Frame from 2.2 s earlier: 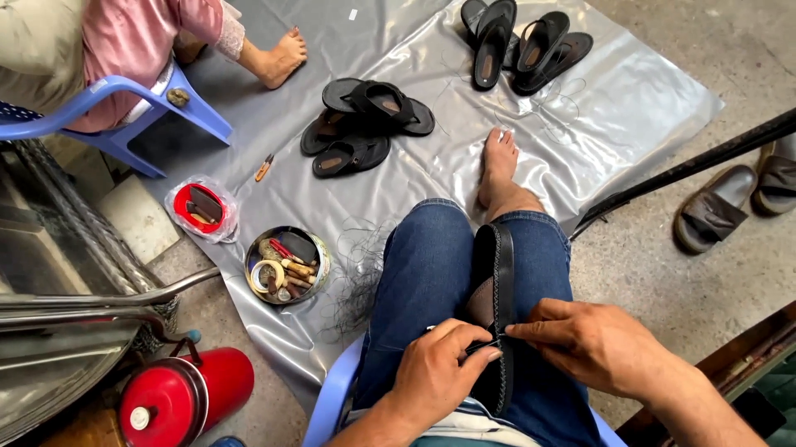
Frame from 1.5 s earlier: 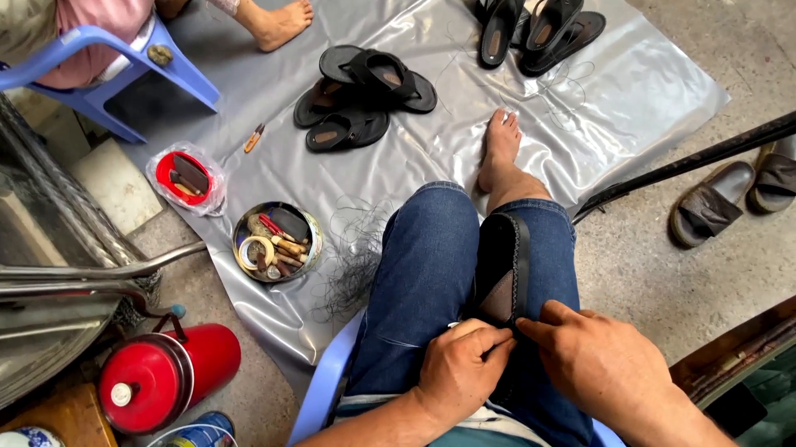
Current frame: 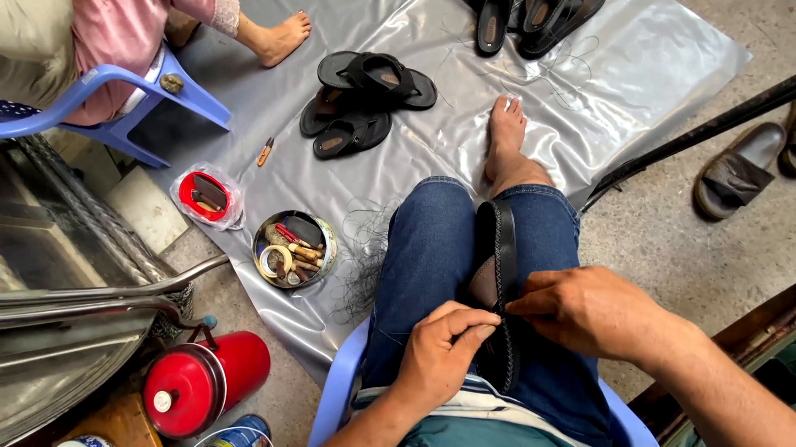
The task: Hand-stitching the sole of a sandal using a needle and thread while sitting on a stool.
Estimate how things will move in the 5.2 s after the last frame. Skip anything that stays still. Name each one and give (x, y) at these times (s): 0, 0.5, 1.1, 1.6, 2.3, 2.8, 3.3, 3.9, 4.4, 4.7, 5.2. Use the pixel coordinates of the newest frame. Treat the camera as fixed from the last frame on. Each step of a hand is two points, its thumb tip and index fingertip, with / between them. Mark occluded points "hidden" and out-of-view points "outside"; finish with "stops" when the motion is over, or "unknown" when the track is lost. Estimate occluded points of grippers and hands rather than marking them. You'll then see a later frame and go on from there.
wooden-handled stitching awl: hidden hidden hidden hidden hidden hidden hidden (560, 316) (558, 320) (536, 331) (640, 291)
stitching thread: (490, 321) (488, 318) (489, 320) hidden hidden hidden (491, 315) (506, 313) (498, 318) (487, 323) (536, 292)
left hand: (490, 327)/(497, 319) (492, 325)/(471, 320) (493, 332)/(479, 328) (503, 330)/(479, 329) (491, 326)/(473, 329) (490, 330)/(471, 329) (484, 312)/(469, 314) (485, 338)/(472, 327) (478, 343)/(472, 327) (480, 347)/(472, 327) (473, 319)/(477, 325)
right hand: (530, 323)/(510, 314) (524, 317)/(505, 314) (525, 320)/(509, 314) (511, 305)/(520, 314) (505, 299)/(505, 312) (508, 316)/(510, 310) (542, 334)/(505, 307) (523, 316)/(521, 319) (534, 321)/(533, 341) (506, 332)/(496, 343) (645, 244)/(663, 243)

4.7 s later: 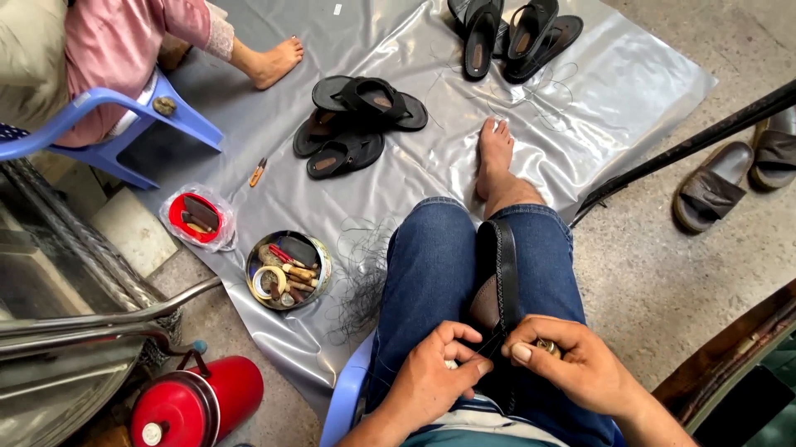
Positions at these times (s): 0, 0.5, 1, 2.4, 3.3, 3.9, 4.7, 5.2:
wooden-handled stitching awl: (544, 346) (637, 304) (540, 318) (543, 314) (536, 325) (536, 318) hidden hidden
stitching thread: (494, 340) (540, 308) (504, 333) (487, 318) (501, 333) stops
left hand: (488, 365)/(478, 344) (480, 336)/(483, 343) (480, 362)/(489, 361) (431, 347)/(437, 331) (503, 339)/(499, 321) (525, 343)/(506, 317) (529, 341)/(502, 323) (519, 343)/(501, 319)
right hand: (515, 349)/(505, 360) (640, 259)/(656, 258) (524, 319)/(528, 317) (545, 327)/(520, 297) (548, 343)/(522, 321) (556, 328)/(526, 317) (553, 331)/(526, 314) (547, 328)/(516, 318)

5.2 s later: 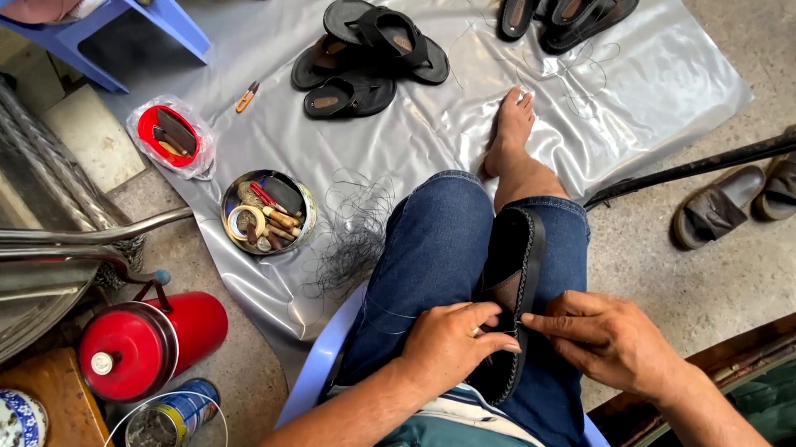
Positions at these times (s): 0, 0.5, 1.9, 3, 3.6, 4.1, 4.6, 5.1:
black sandal with brown strap: (510, 302) (508, 298) (517, 312) (516, 313) (516, 309) (516, 309) (515, 316) (521, 323)
wooden-handled stitching awl: hidden hidden (512, 322) (573, 341) (540, 340) (710, 317) (536, 315) (556, 309)
stitching thread: (504, 330) (502, 324) (495, 319) (515, 324) (489, 331) (489, 324) (502, 324) (506, 326)
left hand: (517, 345)/(501, 315) (518, 340)/(499, 313) (489, 328)/(475, 307) (495, 326)/(502, 307) (484, 353)/(488, 307) (454, 338)/(469, 323) (473, 356)/(477, 358) (493, 385)/(488, 389)
right hand: (551, 335)/(521, 320) (532, 329)/(521, 319) (535, 337)/(515, 319) (540, 349)/(530, 326) (517, 336)/(495, 329) (775, 258)/(764, 266) (520, 313)/(526, 310) (525, 313)/(525, 310)

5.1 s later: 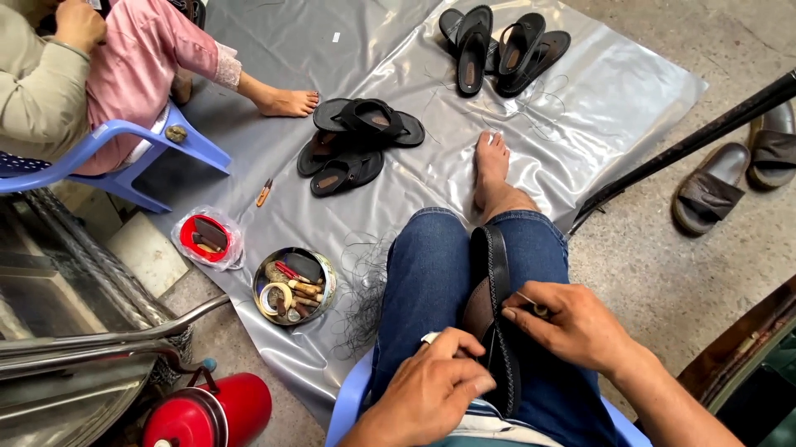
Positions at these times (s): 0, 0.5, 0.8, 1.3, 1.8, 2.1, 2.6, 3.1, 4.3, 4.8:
black sandal with brown strap: (493, 318) (497, 320) (498, 322) (498, 319) (487, 332) (489, 334) (482, 336) (481, 320) (479, 314) (472, 311)
wooden-handled stitching awl: (535, 305) (560, 329) (556, 332) (553, 377) (529, 306) (515, 267) (515, 275) (517, 276) (517, 316) hidden
stitching thread: (493, 329) (503, 329) (500, 328) (492, 338) (456, 340) (433, 342) (464, 336) (480, 319) (499, 325) (492, 327)
left hand: (487, 382)/(487, 390) (489, 342)/(482, 321) (486, 338)/(486, 317) (458, 359)/(467, 335) (491, 384)/(500, 381) (348, 368)/(357, 370) (412, 345)/(424, 317) (494, 340)/(492, 331) (507, 336)/(494, 319) (512, 335)/(488, 319)
right hand: (508, 315)/(510, 313) (527, 330)/(519, 325) (525, 329)/(517, 324) (523, 374)/(517, 372) (512, 379)/(517, 371) (502, 287)/(494, 245) (498, 285)/(490, 244) (504, 296)/(492, 251) (541, 324)/(508, 315) (538, 325)/(510, 309)

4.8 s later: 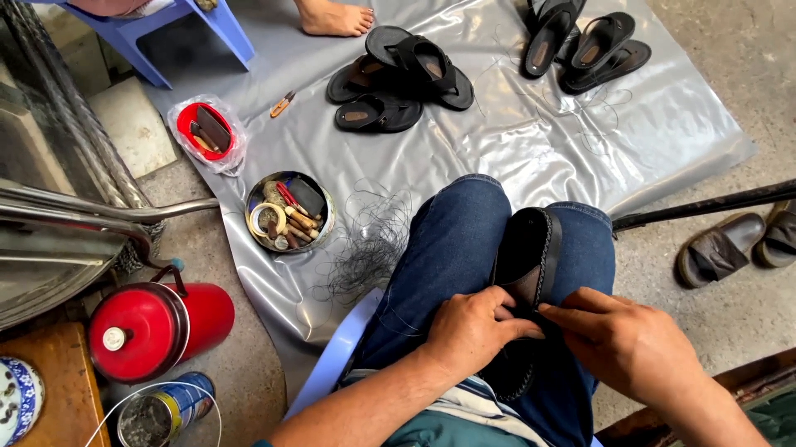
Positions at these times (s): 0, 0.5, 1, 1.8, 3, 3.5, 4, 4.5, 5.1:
wooden-handled stitching awl: hidden hidden hidden hidden hidden (576, 331) (585, 339) (612, 362) (532, 347)
stitching thread: (524, 320) (517, 320) (517, 315) (526, 315) hidden (547, 323) (538, 323) (548, 332) (506, 331)
left hand: (546, 334)/(516, 311) (532, 332)/(514, 316) (521, 335)/(503, 320) (514, 337)/(512, 335) (507, 334)/(530, 303) (512, 309)/(524, 290) (523, 328)/(504, 301) (523, 316)/(511, 319) (503, 332)/(491, 311)
right hand: (567, 331)/(543, 308) (558, 330)/(535, 314) (546, 328)/(534, 309) (547, 332)/(533, 314) (550, 341)/(534, 312) (618, 367)/(580, 323) (557, 336)/(551, 336) (571, 350)/(582, 386) (523, 345)/(502, 320)

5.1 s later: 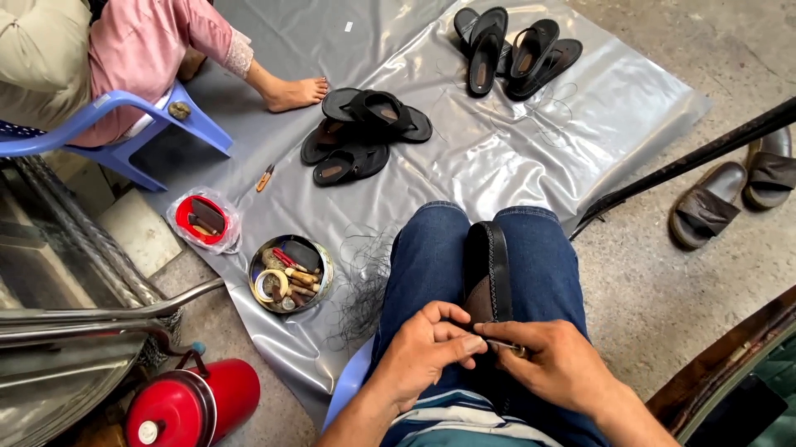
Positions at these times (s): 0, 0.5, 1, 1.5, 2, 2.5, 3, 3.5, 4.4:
wooden-handled stitching awl: (510, 348) (550, 321) (559, 327) (538, 324) (545, 314) (550, 327) (563, 328) (553, 312) (502, 388)
stitching thread: (483, 338) (488, 330) (507, 323) (501, 323) (493, 323) (497, 321) (497, 315) (497, 325) (533, 329)
left hand: (477, 340)/(466, 322) (462, 329)/(467, 316) (475, 350)/(475, 358) (479, 360)/(486, 373) (429, 380)/(440, 403) (480, 335)/(481, 319) (397, 343)/(415, 336) (440, 330)/(446, 295) (447, 315)/(466, 305)
right hand: (501, 348)/(478, 328) (513, 319)/(507, 312) (546, 321)/(534, 288) (520, 328)/(522, 322) (521, 314)/(524, 312) (518, 325)/(517, 322) (541, 338)/(534, 328) (545, 337)/(534, 297) (495, 392)/(488, 353)

